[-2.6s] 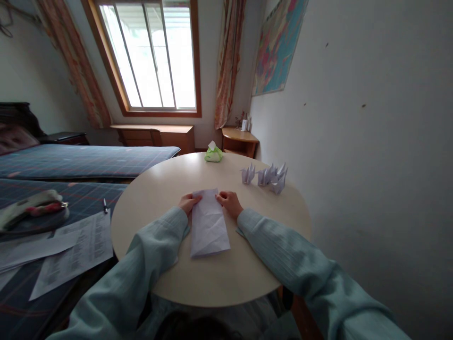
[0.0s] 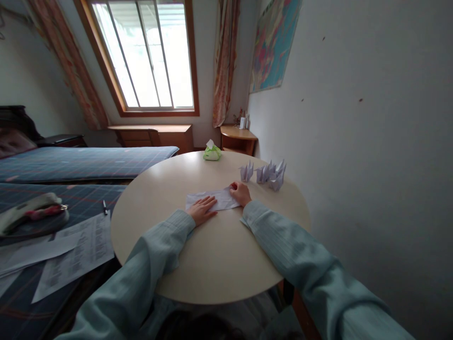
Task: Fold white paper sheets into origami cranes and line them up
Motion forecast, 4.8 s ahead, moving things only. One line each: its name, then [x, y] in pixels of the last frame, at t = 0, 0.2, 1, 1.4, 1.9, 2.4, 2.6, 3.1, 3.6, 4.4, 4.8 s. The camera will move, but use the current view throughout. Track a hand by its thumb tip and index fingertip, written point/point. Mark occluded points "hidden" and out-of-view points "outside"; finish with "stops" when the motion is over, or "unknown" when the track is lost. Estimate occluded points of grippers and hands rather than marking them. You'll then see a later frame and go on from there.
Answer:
white folded paper sheet: [214, 199] [210, 195] [207, 194] [203, 197] [213, 204] [212, 205] [212, 205] [212, 205] [212, 203] [202, 196] [196, 182]
left hand: [217, 212]/[219, 202] [214, 209]/[215, 199] [207, 205]/[212, 199] [206, 206]/[210, 201] [215, 214]/[217, 204] [216, 214]/[217, 202] [216, 213]/[217, 202] [218, 210]/[219, 202] [217, 212]/[215, 200] [205, 201]/[208, 200] [188, 186]/[190, 183]
right hand: [232, 190]/[229, 188] [227, 192]/[225, 186] [231, 192]/[222, 189] [221, 198]/[222, 201] [221, 195]/[223, 196] [220, 197]/[222, 197] [219, 197]/[222, 197] [218, 197]/[218, 191] [227, 191]/[226, 184] [215, 201]/[214, 195] [224, 184]/[225, 181]

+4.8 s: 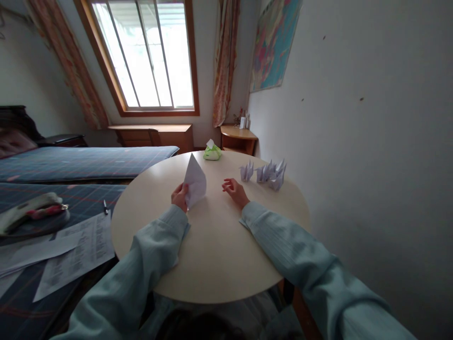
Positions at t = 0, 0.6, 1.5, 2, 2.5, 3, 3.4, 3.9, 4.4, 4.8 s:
white folded paper sheet: [195, 181] [209, 204] [214, 202] [207, 195] [215, 200] [215, 200] [215, 200] [215, 201] [213, 199] [210, 196]
left hand: [188, 185]/[189, 182] [202, 196]/[197, 186] [213, 213]/[211, 199] [207, 199]/[207, 199] [214, 210]/[217, 207] [213, 213]/[218, 208] [212, 212]/[217, 208] [213, 209]/[218, 201] [216, 209]/[214, 208] [205, 203]/[206, 201]
right hand: [223, 184]/[224, 180] [217, 198]/[217, 193] [217, 200]/[216, 195] [219, 192]/[214, 197] [220, 192]/[223, 193] [220, 194]/[222, 193] [220, 196]/[222, 193] [219, 196]/[222, 194] [218, 197]/[215, 194] [217, 201]/[213, 199]

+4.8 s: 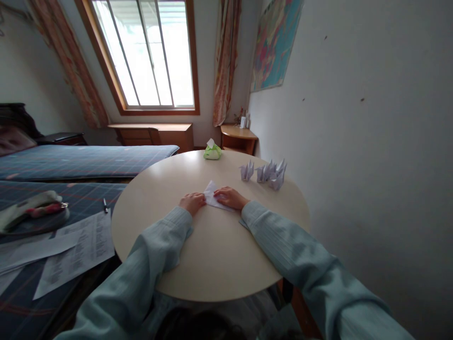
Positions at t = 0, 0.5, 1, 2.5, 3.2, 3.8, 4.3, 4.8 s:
white folded paper sheet: [211, 195] [209, 206] [210, 199] [207, 197] [211, 192] stops
left hand: [206, 202]/[207, 201] [209, 205]/[208, 196] [212, 209]/[211, 199] [207, 203]/[210, 200] [201, 193]/[205, 189] [203, 191]/[205, 188] stops
right hand: [218, 200]/[214, 198] [216, 207]/[215, 205] [215, 199]/[213, 200] [212, 204]/[207, 202] [217, 192]/[215, 195] [221, 191]/[215, 191] [226, 194]/[216, 186] [226, 192]/[216, 187]

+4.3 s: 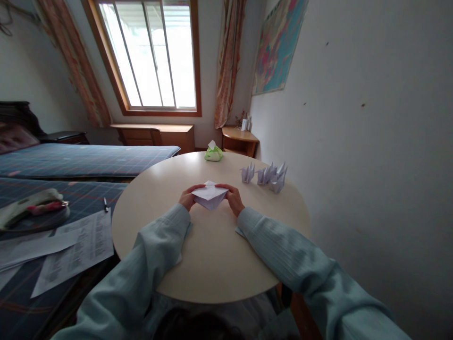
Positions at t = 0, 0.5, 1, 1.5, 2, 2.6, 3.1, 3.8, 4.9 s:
white folded paper sheet: [210, 195] [210, 196] [211, 196] [211, 198] [212, 195] [214, 202] stops
left hand: [201, 195]/[205, 186] [202, 194]/[205, 185] [202, 196]/[203, 194] [206, 196]/[206, 192] [205, 194]/[207, 189] [203, 187]/[212, 189] [207, 196]/[205, 198] [201, 196]/[201, 195] [214, 208]/[213, 199]
right hand: [226, 195]/[216, 187] [226, 194]/[216, 188] [224, 192]/[220, 193] [220, 193]/[216, 186] [221, 193]/[219, 183] [222, 194]/[219, 194] [221, 198]/[216, 198] [217, 197]/[213, 192] [216, 200]/[212, 196]

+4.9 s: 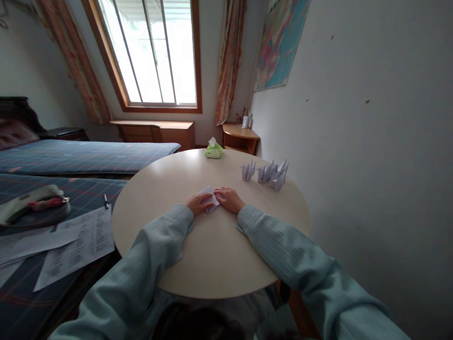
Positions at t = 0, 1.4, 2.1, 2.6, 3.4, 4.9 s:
left hand: [214, 205]/[214, 196] [215, 208]/[218, 197] [215, 207]/[219, 200] [207, 199]/[209, 185] [208, 204]/[209, 184] [213, 207]/[216, 197]
right hand: [216, 198]/[213, 194] [218, 195]/[214, 193] [222, 185]/[221, 187] [218, 192]/[215, 188] [217, 194]/[213, 194] [222, 194]/[219, 195]

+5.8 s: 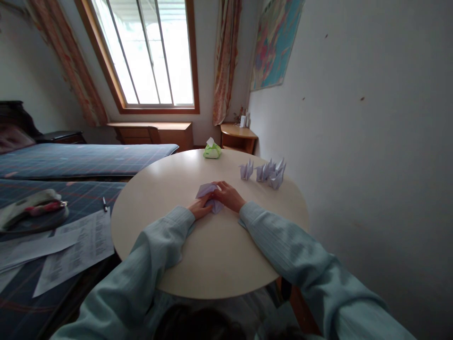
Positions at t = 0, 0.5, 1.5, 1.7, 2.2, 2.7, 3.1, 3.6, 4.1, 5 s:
white folded paper sheet: [210, 196] [209, 195] [208, 201] [208, 203] [207, 203] [207, 204] [207, 204] [208, 201] [208, 202] [205, 204]
left hand: [213, 208]/[217, 194] [215, 210]/[216, 194] [217, 202]/[214, 199] [214, 199]/[212, 200] [212, 201]/[212, 199] [213, 203]/[212, 203] [211, 200]/[214, 199] [212, 194]/[211, 192] [205, 188]/[205, 187] [200, 184]/[201, 183]
right hand: [213, 197]/[212, 194] [212, 198]/[210, 194] [212, 204]/[209, 188] [210, 208]/[208, 189] [210, 209]/[208, 190] [210, 209]/[208, 191] [210, 208]/[207, 191] [210, 210]/[207, 192] [211, 211]/[207, 194] [210, 214]/[205, 199]

